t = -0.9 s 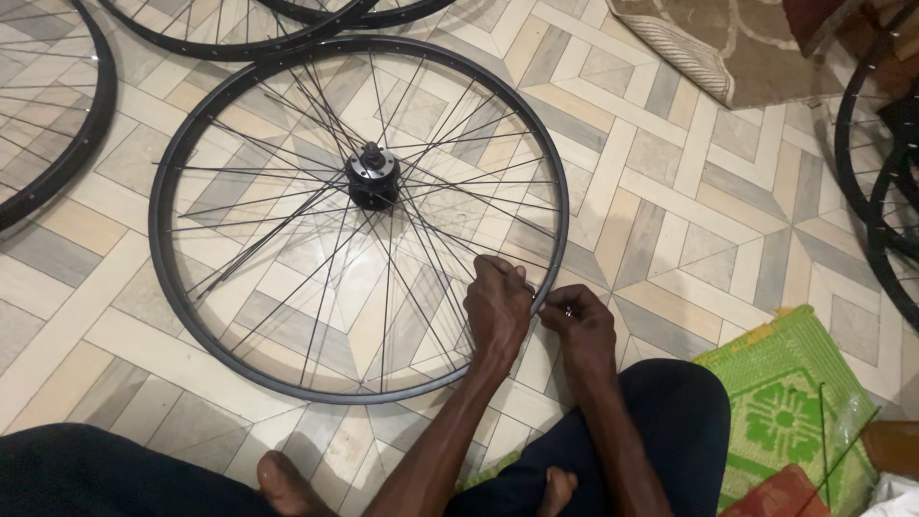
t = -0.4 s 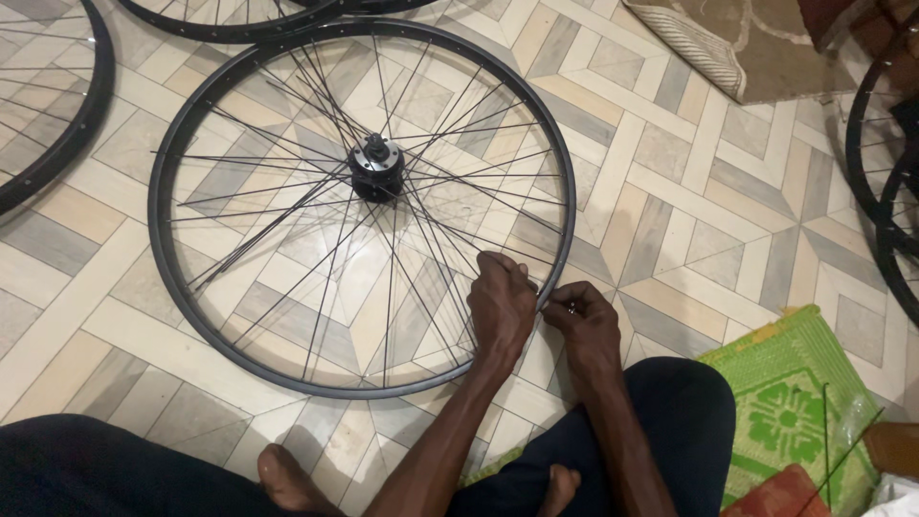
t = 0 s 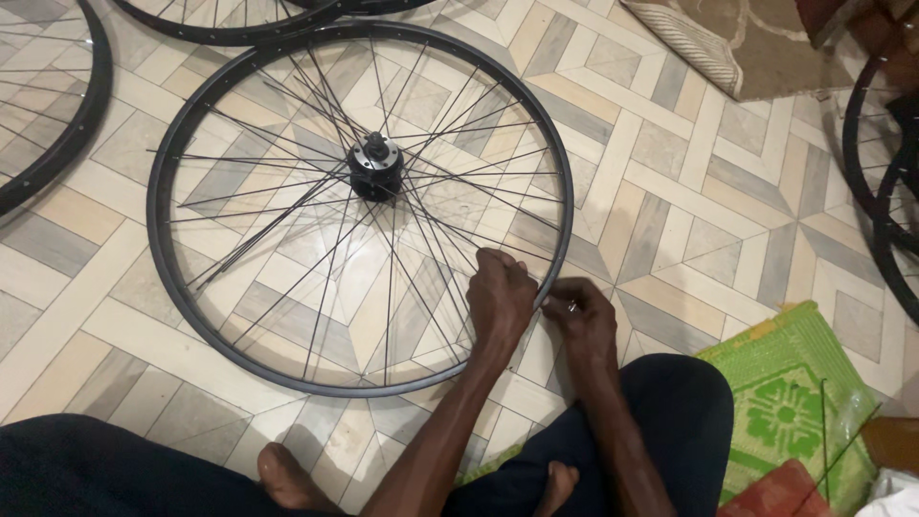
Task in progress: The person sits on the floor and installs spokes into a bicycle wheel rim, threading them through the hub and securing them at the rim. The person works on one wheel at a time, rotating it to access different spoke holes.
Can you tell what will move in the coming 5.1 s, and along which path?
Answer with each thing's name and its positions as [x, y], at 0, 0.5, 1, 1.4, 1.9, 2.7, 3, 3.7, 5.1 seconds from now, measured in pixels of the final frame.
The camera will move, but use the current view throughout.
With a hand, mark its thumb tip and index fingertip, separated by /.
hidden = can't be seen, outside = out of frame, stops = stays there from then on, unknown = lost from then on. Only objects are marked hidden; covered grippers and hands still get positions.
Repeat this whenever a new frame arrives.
black bicycle wheel with loose spokes: [363, 205] [366, 204] [360, 206] [368, 205] [371, 207] [373, 207] [373, 208] [372, 211] [346, 250]
left hand: [521, 261]/[506, 264] [515, 257]/[501, 261] [510, 257]/[498, 259] [523, 253]/[505, 252] [525, 250]/[508, 250] [437, 285]/[424, 285] [458, 281]/[447, 288] [497, 293]/[483, 303] [509, 300]/[500, 312]
right hand: [548, 305]/[550, 292] [537, 303]/[539, 292] [539, 304]/[539, 296] [552, 296]/[552, 288] [552, 298]/[555, 287] [549, 291]/[550, 287] [549, 292]/[545, 291] [553, 286]/[551, 283] [562, 278]/[559, 268]

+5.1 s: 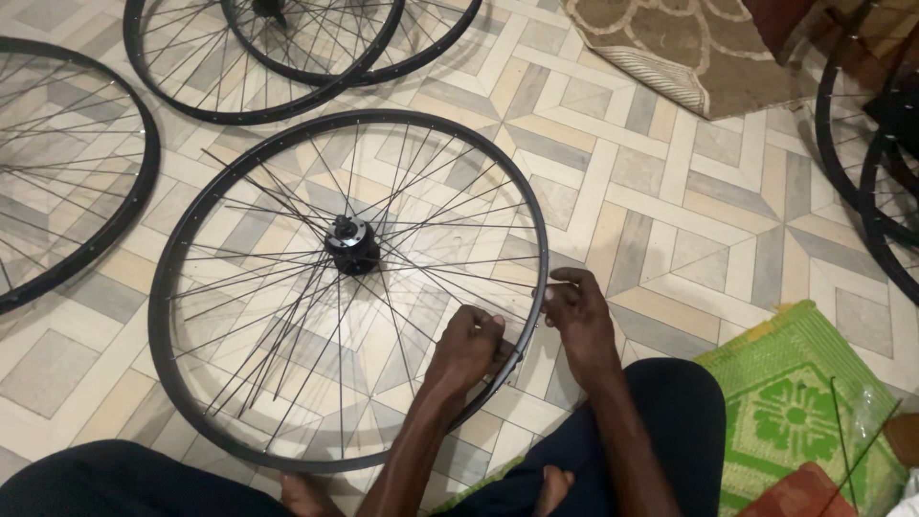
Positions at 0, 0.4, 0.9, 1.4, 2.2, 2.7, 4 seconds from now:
left hand: [500, 317]/[494, 330] [503, 315]/[496, 328] [504, 321]/[490, 329] [507, 321]/[490, 327] [504, 316]/[492, 324] [505, 314]/[493, 323] [515, 292]/[503, 301]
right hand: [549, 293]/[546, 285] [546, 298]/[548, 285] [547, 295]/[546, 284] [548, 294]/[545, 285] [548, 291]/[548, 280] [548, 289]/[547, 282] [549, 329]/[545, 320]

